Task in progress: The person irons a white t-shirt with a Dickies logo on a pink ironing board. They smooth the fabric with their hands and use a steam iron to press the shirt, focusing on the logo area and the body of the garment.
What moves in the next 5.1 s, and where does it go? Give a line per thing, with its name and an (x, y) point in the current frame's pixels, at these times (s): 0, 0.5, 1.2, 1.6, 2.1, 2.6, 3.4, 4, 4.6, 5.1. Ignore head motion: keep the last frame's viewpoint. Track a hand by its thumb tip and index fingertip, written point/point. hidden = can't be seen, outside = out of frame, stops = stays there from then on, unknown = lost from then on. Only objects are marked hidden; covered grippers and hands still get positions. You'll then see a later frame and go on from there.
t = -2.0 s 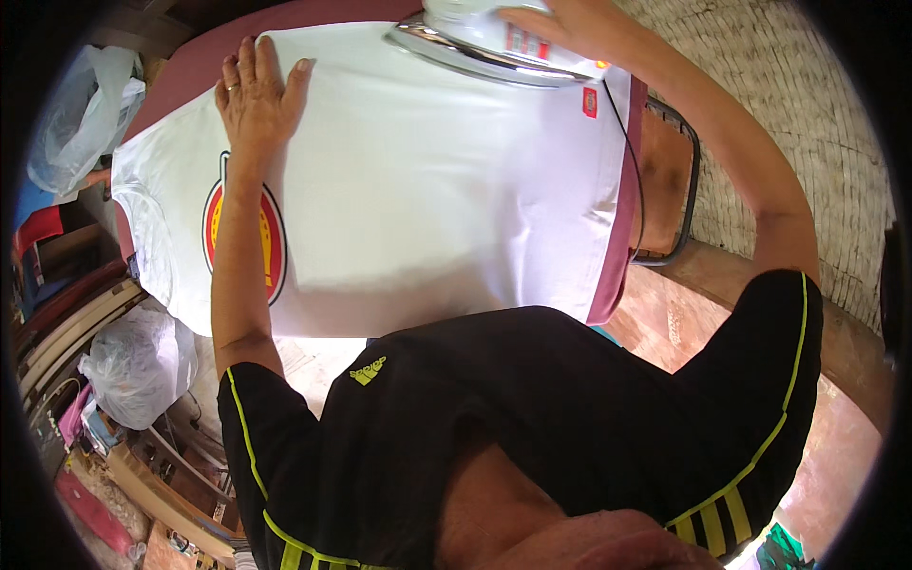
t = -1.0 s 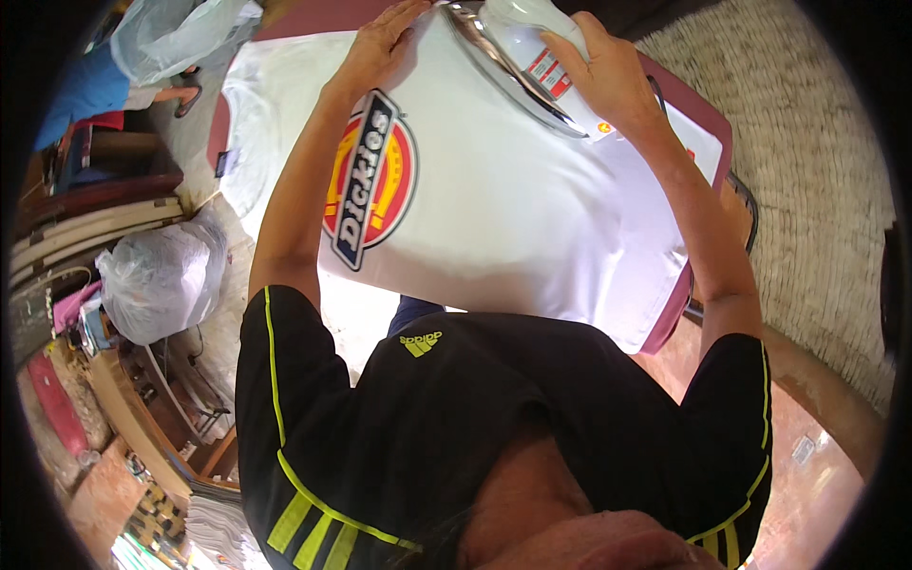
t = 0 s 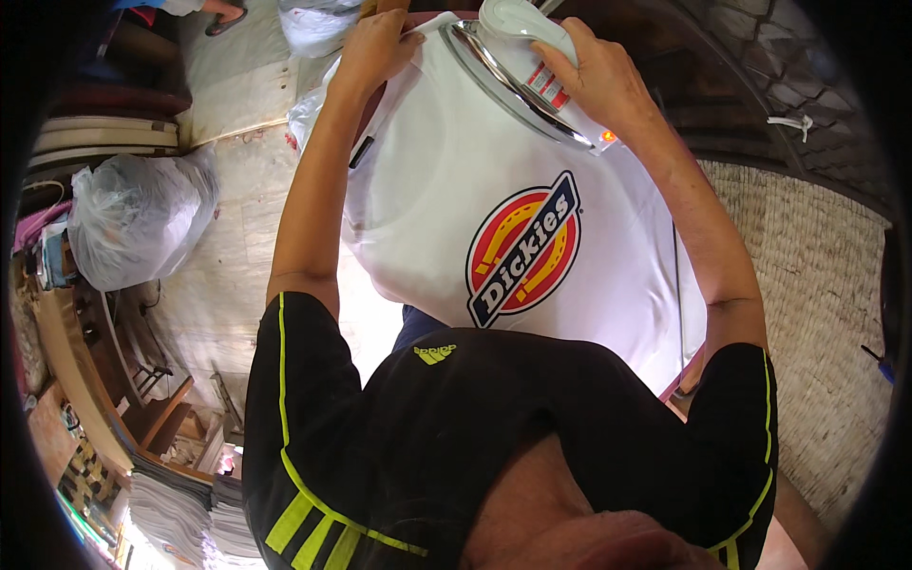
white and chrome clothes iron: (530, 74) (480, 49) (493, 66) (492, 54) (465, 75) (680, 129) (645, 265) (636, 215) (650, 211) (664, 213)
left hand: (416, 34)/(406, 26) (397, 46)/(387, 37) (385, 44)/(373, 42) (388, 40)/(376, 36) (338, 55)/(319, 46) (498, 139)/(500, 120) (597, 150)/(613, 122) (548, 145)/(549, 101) stops
right hand: (535, 48)/(560, 43) outside (489, 25)/(521, 19) (488, 11)/(517, 10) (455, 32)/(487, 24) (698, 102)/(700, 96) (673, 266)/(684, 260) (661, 206)/(669, 192) (666, 193)/(679, 185) (693, 200)/(703, 198)

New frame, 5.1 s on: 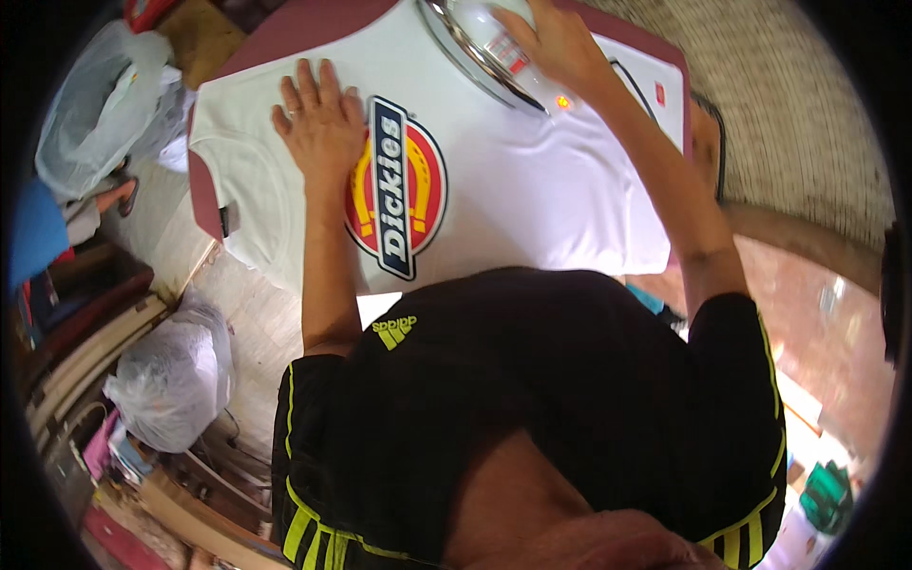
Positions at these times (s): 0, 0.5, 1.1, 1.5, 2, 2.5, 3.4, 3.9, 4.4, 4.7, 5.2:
white and chrome clothes iron: (496, 50) (567, 182) (507, 248) (645, 146) (634, 138) (651, 107) (644, 86) (690, 122) (692, 211) (665, 243) (537, 250)
left hand: (351, 91)/(325, 62) (343, 82)/(316, 54) (395, 129)/(358, 100) (413, 143)/(389, 106) (510, 142)/(498, 93) (566, 39)/(564, 21) (561, 68)/(563, 34) (558, 80)/(560, 33) (560, 113)/(553, 71) (580, 249)/(572, 211) (435, 241)/(410, 220)
right hand: (504, 14)/(524, 5) (567, 146)/(579, 132) (500, 253)/(508, 219) (642, 118)/(656, 113) (633, 127)/(649, 126) (661, 90)/(670, 82) (649, 88)/(661, 73) (704, 103)/(711, 98) (697, 143)/(705, 129) (665, 207)/(665, 195) (518, 199)/(519, 183)

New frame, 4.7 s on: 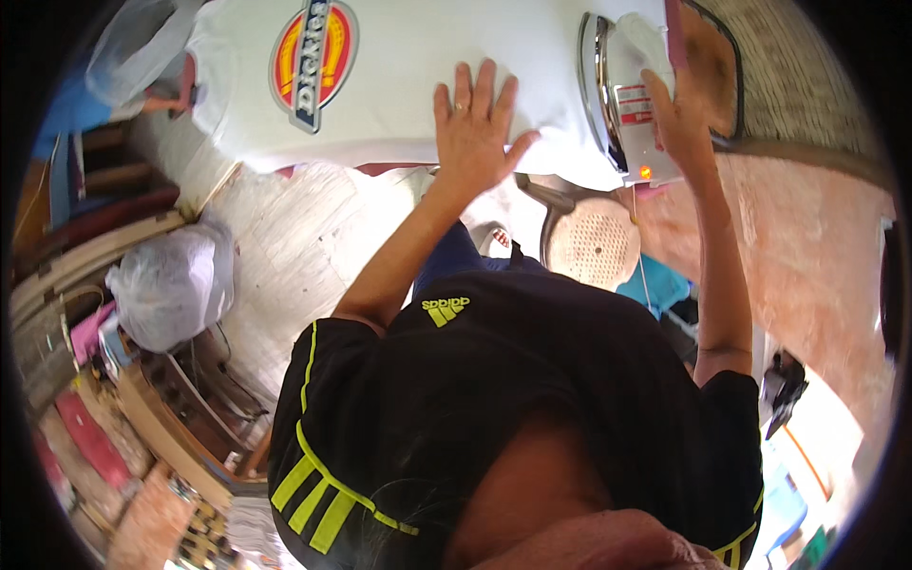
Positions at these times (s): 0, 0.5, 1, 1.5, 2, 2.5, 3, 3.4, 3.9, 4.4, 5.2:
white and chrome clothes iron: (627, 100) (411, 65) (510, 28) (692, 117) (733, 82) stops
white sleeveless Dickies shirt: (406, 64) (406, 64) (406, 64) (406, 64) (406, 64) (406, 64) (394, 30) (316, 55) outside outside (426, 105)
left hand: (534, 134)/(514, 81) (357, 111)/(334, 90) (349, 131)/(331, 103) (335, 133)/(321, 104) (307, 181)/(315, 181) (412, 169)/(430, 160) (398, 206)/(408, 202) (64, 201)/(57, 167) unknown
right hand: (640, 79)/(647, 77) (399, 34)/(426, 37) (540, 14)/(559, 18) (713, 129)/(714, 127) (749, 76)/(745, 82) outside unknown

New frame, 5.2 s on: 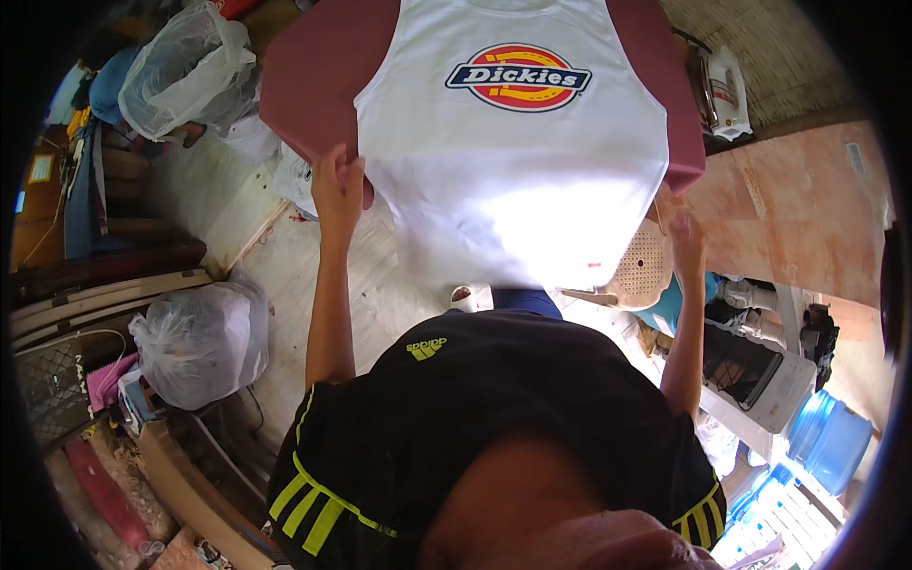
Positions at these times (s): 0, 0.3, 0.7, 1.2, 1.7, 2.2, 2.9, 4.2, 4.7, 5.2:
white and chrome clothes iron: (721, 93) (721, 93) (721, 93) (721, 93) (721, 93) (721, 93) (718, 100) (613, 29) (609, 26) (705, 70)
white sleeveless Dickies shirt: (513, 135) (517, 101) (516, 99) (517, 90) (511, 99) stops
left hand: (359, 160)/(344, 148) (368, 103)/(353, 99) (377, 66)/(368, 55) outside outside (539, 25)/outside (603, 29)/outside outside outside outside
right hand: (667, 225)/(674, 212) (661, 125)/(671, 117) (658, 109)/(662, 101) outside (422, 41)/(409, 16) (594, 5)/outside (727, 79)/(725, 87) (623, 3)/(636, 9) outside/(626, 4) (714, 44)/(716, 57)

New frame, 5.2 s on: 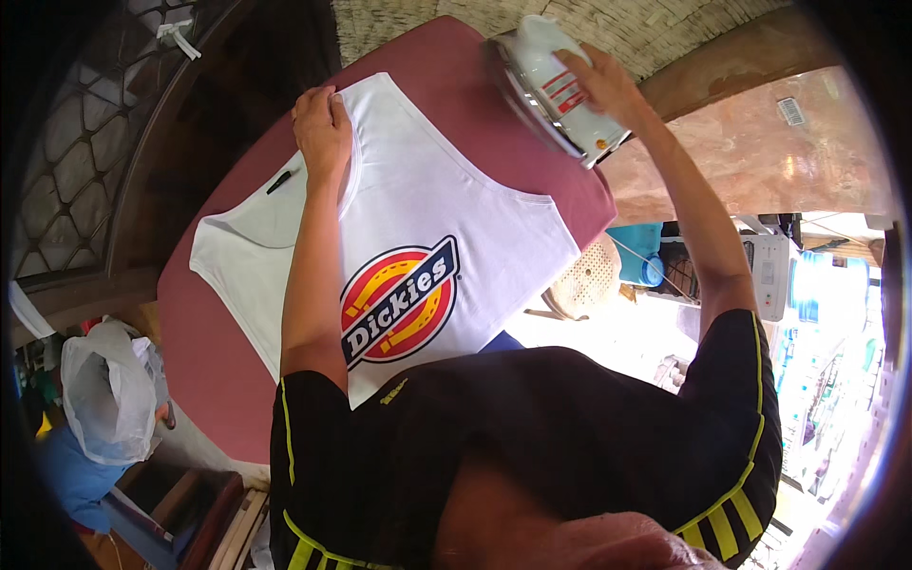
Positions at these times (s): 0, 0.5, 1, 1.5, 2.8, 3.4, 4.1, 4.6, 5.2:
white and chrome clothes iron: (559, 91) (587, 97) hidden hidden hidden hidden hidden hidden hidden
smartphone in a reddish-brown flip case: hidden hidden hidden hidden (392, 263) (465, 244) (456, 252) stops
left hand: (337, 97)/(334, 87) (357, 99)/(328, 76) (540, 301)/(541, 299) (467, 269)/(465, 263) (393, 266)/(383, 256) (457, 265)/(465, 237) (461, 267)/(446, 229) (454, 263)/(453, 237) (455, 259)/(454, 240)
right hand: (560, 57)/(564, 63) (580, 65)/(588, 52) (590, 248)/(589, 239) (492, 263)/(487, 258) (429, 279)/(424, 270) (458, 252)/(452, 241) (464, 258)/(461, 247) (467, 249)/(460, 238) (466, 249)/(457, 235)

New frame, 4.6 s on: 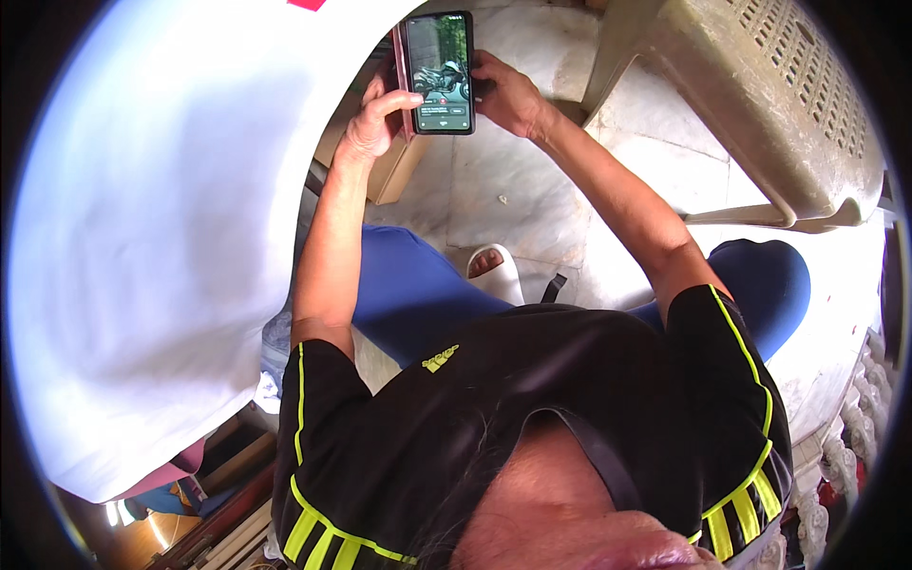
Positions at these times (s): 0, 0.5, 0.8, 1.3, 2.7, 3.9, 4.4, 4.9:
smartphone in a reddish-brown flip case: (437, 74) (455, 80) (455, 78) (453, 77) (370, 168) hidden hidden hidden
left hand: (420, 99)/(420, 54) (423, 90)/(439, 64) (426, 90)/(438, 62) (434, 70)/(442, 57) (371, 162)/(357, 161) unknown
right hand: (469, 70)/(450, 56) (486, 80)/(462, 61) (487, 79)/(463, 61) (482, 72)/(458, 60) (479, 149)/(470, 145) unknown

